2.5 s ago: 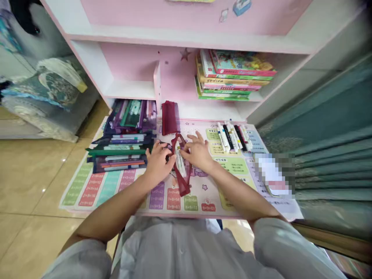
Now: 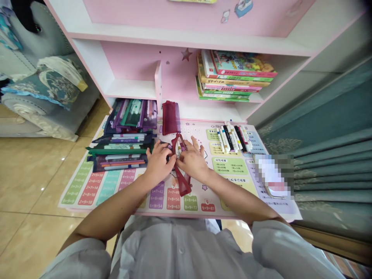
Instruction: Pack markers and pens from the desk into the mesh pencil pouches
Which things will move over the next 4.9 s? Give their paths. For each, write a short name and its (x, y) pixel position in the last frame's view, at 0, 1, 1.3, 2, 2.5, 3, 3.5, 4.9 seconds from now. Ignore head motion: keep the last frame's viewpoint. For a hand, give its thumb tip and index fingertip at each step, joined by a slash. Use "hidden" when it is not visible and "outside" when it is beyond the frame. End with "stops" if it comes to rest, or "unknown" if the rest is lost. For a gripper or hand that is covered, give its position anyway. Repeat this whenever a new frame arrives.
red mesh pencil pouch: (182, 166) (179, 168) (171, 175) (176, 157) (169, 156) (186, 154) (186, 154) (177, 157)
left hand: (173, 156)/(172, 158) (171, 155)/(173, 158) (174, 159)/(176, 162) (161, 163)/(161, 156) (158, 155)/(157, 155) (157, 157)/(158, 157) (156, 155)/(156, 157) (159, 155)/(158, 156)
right hand: (176, 158)/(180, 162) (188, 155)/(184, 160) (184, 159)/(182, 166) (196, 155)/(195, 162) (174, 155)/(174, 154) (156, 159)/(158, 156) (158, 152)/(159, 157) (167, 150)/(167, 155)

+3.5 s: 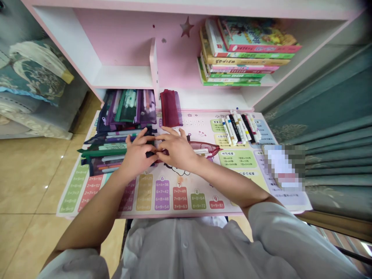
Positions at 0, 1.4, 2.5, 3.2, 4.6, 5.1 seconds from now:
red mesh pencil pouch: (191, 151) (182, 155) stops
right hand: (160, 151)/(161, 157) (170, 148)/(169, 153) (176, 147)/(176, 152) (182, 146)/(182, 151) (193, 144)/(193, 149) (196, 144)/(198, 148)

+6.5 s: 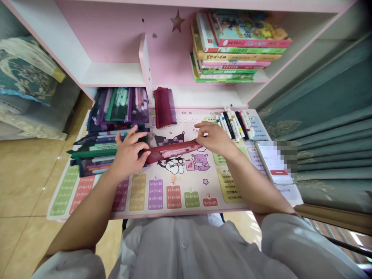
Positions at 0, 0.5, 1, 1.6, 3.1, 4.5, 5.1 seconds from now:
red mesh pencil pouch: (173, 151) (174, 150) (174, 150) (174, 149) (171, 148) (121, 138) (111, 138)
left hand: (147, 151)/(146, 154) (148, 150)/(147, 153) (148, 150)/(146, 154) (147, 151)/(147, 154) (142, 151)/(141, 156) (88, 128)/(82, 129) (163, 148)/(162, 147)
right hand: (199, 140)/(201, 143) (204, 138)/(206, 142) (206, 136)/(208, 140) (208, 135)/(212, 140) (196, 141)/(200, 143) (148, 125)/(153, 123) (166, 125)/(162, 118)

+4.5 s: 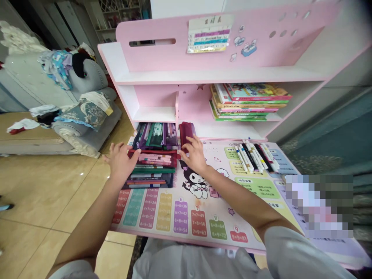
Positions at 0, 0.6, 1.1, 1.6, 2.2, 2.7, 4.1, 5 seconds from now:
red mesh pencil pouch: (155, 159) (147, 157) stops
red mesh pencil pouch: (187, 135) (186, 136) (199, 134) (214, 156) (203, 183) (218, 181) (221, 186) (216, 187)
left hand: (138, 149)/(133, 149) (192, 170)/(191, 169) (189, 170)/(188, 169) (185, 165)/(183, 164) (191, 183)/(191, 187) (189, 185)/(192, 188) (190, 187)/(191, 188) (189, 185)/(189, 188)
right hand: (179, 150)/(182, 149) (192, 151)/(188, 145) (211, 142)/(208, 141) (249, 151)/(244, 152) (215, 177)/(218, 179) (192, 187)/(198, 191) (199, 184)/(200, 188) (202, 183)/(203, 187)

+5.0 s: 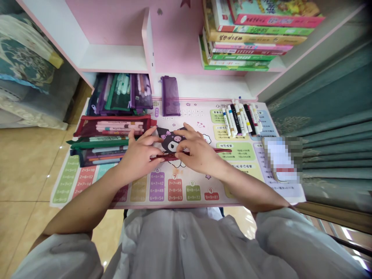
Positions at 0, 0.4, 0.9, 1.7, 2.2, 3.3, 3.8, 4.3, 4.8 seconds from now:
red mesh pencil pouch: (195, 155) (192, 155) (189, 155) (184, 156) (183, 155) (181, 152) stops
left hand: (163, 158)/(163, 160) (162, 158)/(161, 161) (161, 157)/(160, 161) (159, 157)/(157, 161) (157, 157)/(156, 160) (152, 156)/(150, 160) stops
right hand: (178, 154)/(179, 159) (180, 153)/(180, 158) (182, 152)/(183, 158) (186, 151)/(186, 157) (188, 150)/(189, 156) (196, 148)/(194, 154) (198, 146)/(197, 151) (198, 144)/(199, 150) (200, 142)/(202, 148)

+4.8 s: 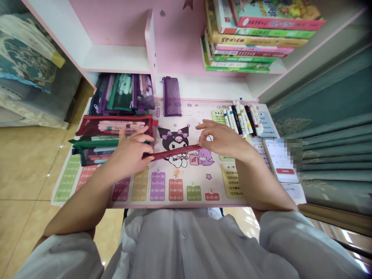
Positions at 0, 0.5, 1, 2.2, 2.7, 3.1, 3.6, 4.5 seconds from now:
red mesh pencil pouch: (181, 150) (181, 149) (181, 149) (180, 147) (181, 146) (179, 142) (186, 132) (179, 148)
left hand: (152, 156)/(150, 159) (152, 156)/(150, 159) (150, 156)/(149, 159) (149, 155)/(147, 160) (150, 156)/(148, 159) (152, 155)/(148, 160) (172, 154)/(166, 163) (173, 139)/(167, 148)
right hand: (202, 142)/(203, 148) (204, 142)/(206, 146) (207, 140)/(208, 144) (215, 134)/(217, 138) (216, 131)/(220, 135) (215, 126)/(218, 130) (189, 130)/(195, 139) (211, 118)/(212, 123)

